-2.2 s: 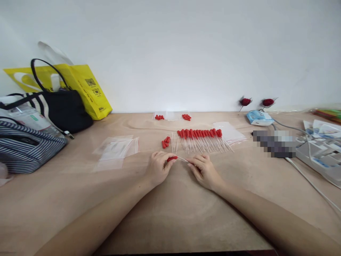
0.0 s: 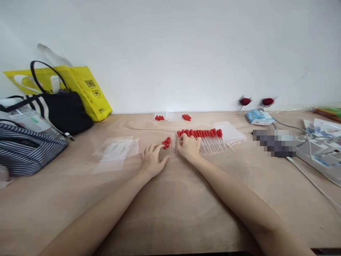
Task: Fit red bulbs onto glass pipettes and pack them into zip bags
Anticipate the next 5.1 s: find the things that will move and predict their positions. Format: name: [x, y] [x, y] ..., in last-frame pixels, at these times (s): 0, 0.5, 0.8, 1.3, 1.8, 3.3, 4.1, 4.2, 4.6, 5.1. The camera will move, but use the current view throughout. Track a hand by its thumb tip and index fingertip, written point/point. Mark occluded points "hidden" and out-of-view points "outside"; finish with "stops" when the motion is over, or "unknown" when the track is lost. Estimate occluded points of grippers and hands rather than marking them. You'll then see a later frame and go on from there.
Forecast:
red rubber bulb: [164, 144] [162, 144] [161, 145] [159, 145] [160, 146] [175, 163] [177, 169] stops
glass pipette: hidden hidden [176, 144] [177, 145] [188, 165] [187, 163] [187, 169] stops
left hand: [167, 156]/[164, 146] [167, 148]/[166, 145] [166, 148]/[164, 146] [166, 149]/[162, 145] [164, 145]/[164, 146] [176, 164]/[178, 163] [178, 170]/[180, 173] stops
right hand: [181, 141]/[181, 140] [176, 144]/[179, 146] [178, 147]/[181, 150] [182, 147]/[185, 150] [197, 163]/[202, 165] [194, 167]/[189, 163] [196, 171]/[187, 169] [196, 171]/[189, 171] [190, 172]/[188, 173] [189, 171]/[186, 171]

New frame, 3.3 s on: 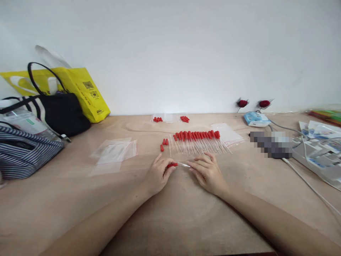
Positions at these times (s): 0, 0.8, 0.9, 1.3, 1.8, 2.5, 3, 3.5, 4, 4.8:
red rubber bulb: [172, 165] [174, 171] [175, 174] [175, 175] [174, 173] [178, 141] [177, 135] stops
glass pipette: [184, 165] [184, 171] [184, 174] [184, 175] [183, 172] [183, 149] hidden hidden hidden hidden
red rubber bulb: [162, 148] [162, 148] [162, 148] [162, 148] [162, 148] [162, 148] [162, 148] [162, 146] [159, 147] [170, 170]
glass pipette: [172, 146] [172, 146] [172, 146] [172, 146] [172, 146] [172, 146] [172, 146] [171, 145] [171, 146] [184, 170]
left hand: [173, 167]/[176, 165] [176, 173]/[177, 175] [177, 174]/[178, 177] [178, 176]/[179, 178] [178, 174]/[178, 176] [161, 153]/[159, 145] [161, 155]/[159, 149] [165, 150]/[159, 148] [160, 149]/[158, 149] [170, 173]/[172, 168]
right hand: [192, 169]/[186, 165] [194, 173]/[185, 171] [193, 173]/[186, 173] [187, 174]/[186, 176] [186, 173]/[184, 173] [185, 151]/[183, 151] [178, 143]/[178, 144] [175, 145]/[177, 146] [175, 152]/[176, 154] [188, 170]/[192, 170]

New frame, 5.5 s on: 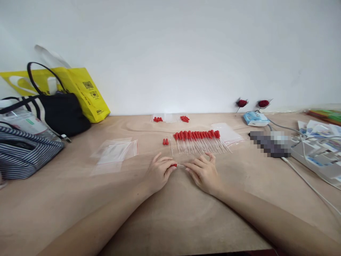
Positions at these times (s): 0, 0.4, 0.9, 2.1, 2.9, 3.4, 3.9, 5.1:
red rubber bulb: [173, 166] [175, 169] [178, 174] [175, 136] [171, 137] stops
glass pipette: [183, 166] [183, 170] [184, 175] [174, 146] stops
red rubber bulb: [164, 142] [164, 142] [164, 142] [164, 142] [163, 141] [161, 142] [159, 142] [176, 165]
glass pipette: [172, 147] [172, 147] [172, 147] [172, 147] [171, 146] [170, 149] [184, 164] [186, 165]
left hand: [175, 166]/[177, 166] [176, 169]/[178, 170] [179, 174]/[181, 176] [163, 159]/[160, 151] [163, 142]/[165, 139] [164, 141]/[167, 141] [162, 141]/[163, 142] [176, 166]/[179, 165]
right hand: [188, 168]/[184, 167] [187, 173]/[184, 172] [186, 173]/[185, 175] [177, 145]/[177, 144] [171, 144]/[172, 145] [173, 152]/[176, 155] [189, 167]/[189, 166] [192, 168]/[188, 166]

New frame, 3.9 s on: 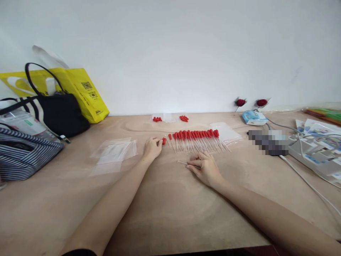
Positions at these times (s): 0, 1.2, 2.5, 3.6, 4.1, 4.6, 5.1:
red rubber bulb: [159, 142] [175, 165] [177, 171] [176, 139] [173, 136] stops
glass pipette: [183, 164] [185, 164] [185, 170] [178, 148] stops
red rubber bulb: [164, 141] [164, 141] [164, 141] [164, 141] [162, 140] [161, 139] [169, 163]
glass pipette: [168, 143] [168, 143] [168, 143] [168, 143] [168, 143] [165, 142] [185, 163]
left hand: [161, 141]/[162, 142] [175, 166]/[179, 164] [179, 171]/[180, 174] [162, 147]/[161, 141] [162, 143]/[164, 139] [160, 142]/[161, 138] [163, 165]/[167, 161]
right hand: [189, 166]/[188, 165] [191, 167]/[187, 165] [187, 171]/[185, 172] [181, 147]/[181, 144] [174, 141]/[175, 140] [168, 143]/[169, 144] [191, 164]/[195, 165]

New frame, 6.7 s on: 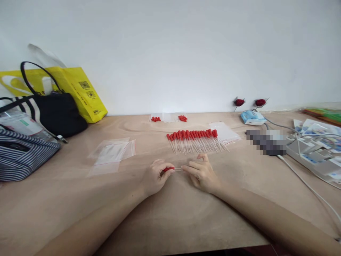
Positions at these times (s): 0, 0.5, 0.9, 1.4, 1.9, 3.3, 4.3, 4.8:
red rubber bulb: [169, 169] [170, 172] [170, 171] [158, 145] [165, 135] stops
glass pipette: [180, 169] [180, 172] [179, 171] [167, 160] [170, 146] stops
clear zip bag: [103, 168] [103, 168] [103, 168] [103, 168] [103, 168] [170, 171] [180, 175] [192, 186]
left hand: [173, 169]/[175, 171] [175, 173]/[175, 176] [175, 171]/[175, 173] [165, 147]/[159, 145] [169, 136]/[165, 132] [160, 175]/[171, 177] [173, 192]/[180, 191] [181, 184]/[179, 195]
right hand: [189, 170]/[180, 170] [184, 171]/[181, 174] [182, 169]/[179, 173] [185, 170]/[180, 162] [189, 165]/[185, 161] [202, 156]/[197, 152] [187, 206]/[178, 184] [193, 217]/[178, 167]

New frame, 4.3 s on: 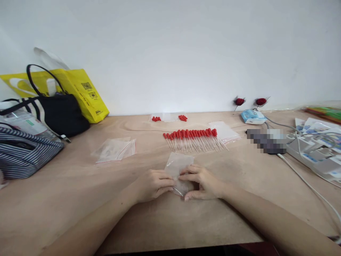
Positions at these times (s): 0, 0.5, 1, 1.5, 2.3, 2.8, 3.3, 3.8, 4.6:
red rubber bulb: [165, 136] [165, 136] [165, 136] [165, 136] [165, 136] [165, 136] [164, 136] [160, 134] [145, 162]
glass pipette: [169, 145] [169, 145] [169, 145] [169, 145] [169, 145] [169, 145] [169, 144] [167, 144] [161, 164]
clear zip bag: [179, 173] [190, 184] [191, 170] [189, 167] [186, 165] stops
left hand: [172, 189]/[179, 189] [180, 182]/[178, 192] [177, 171]/[182, 171] [180, 165]/[176, 169] [178, 155]/[174, 147] [172, 151]/[175, 149] [162, 141]/[164, 136] [163, 138]/[164, 137] [144, 163]/[148, 163]
right hand: [185, 203]/[177, 181] [191, 213]/[177, 165] [182, 193]/[179, 154] [181, 184]/[180, 155] [184, 181]/[182, 150] [183, 181]/[181, 152] [184, 180]/[181, 155] stops

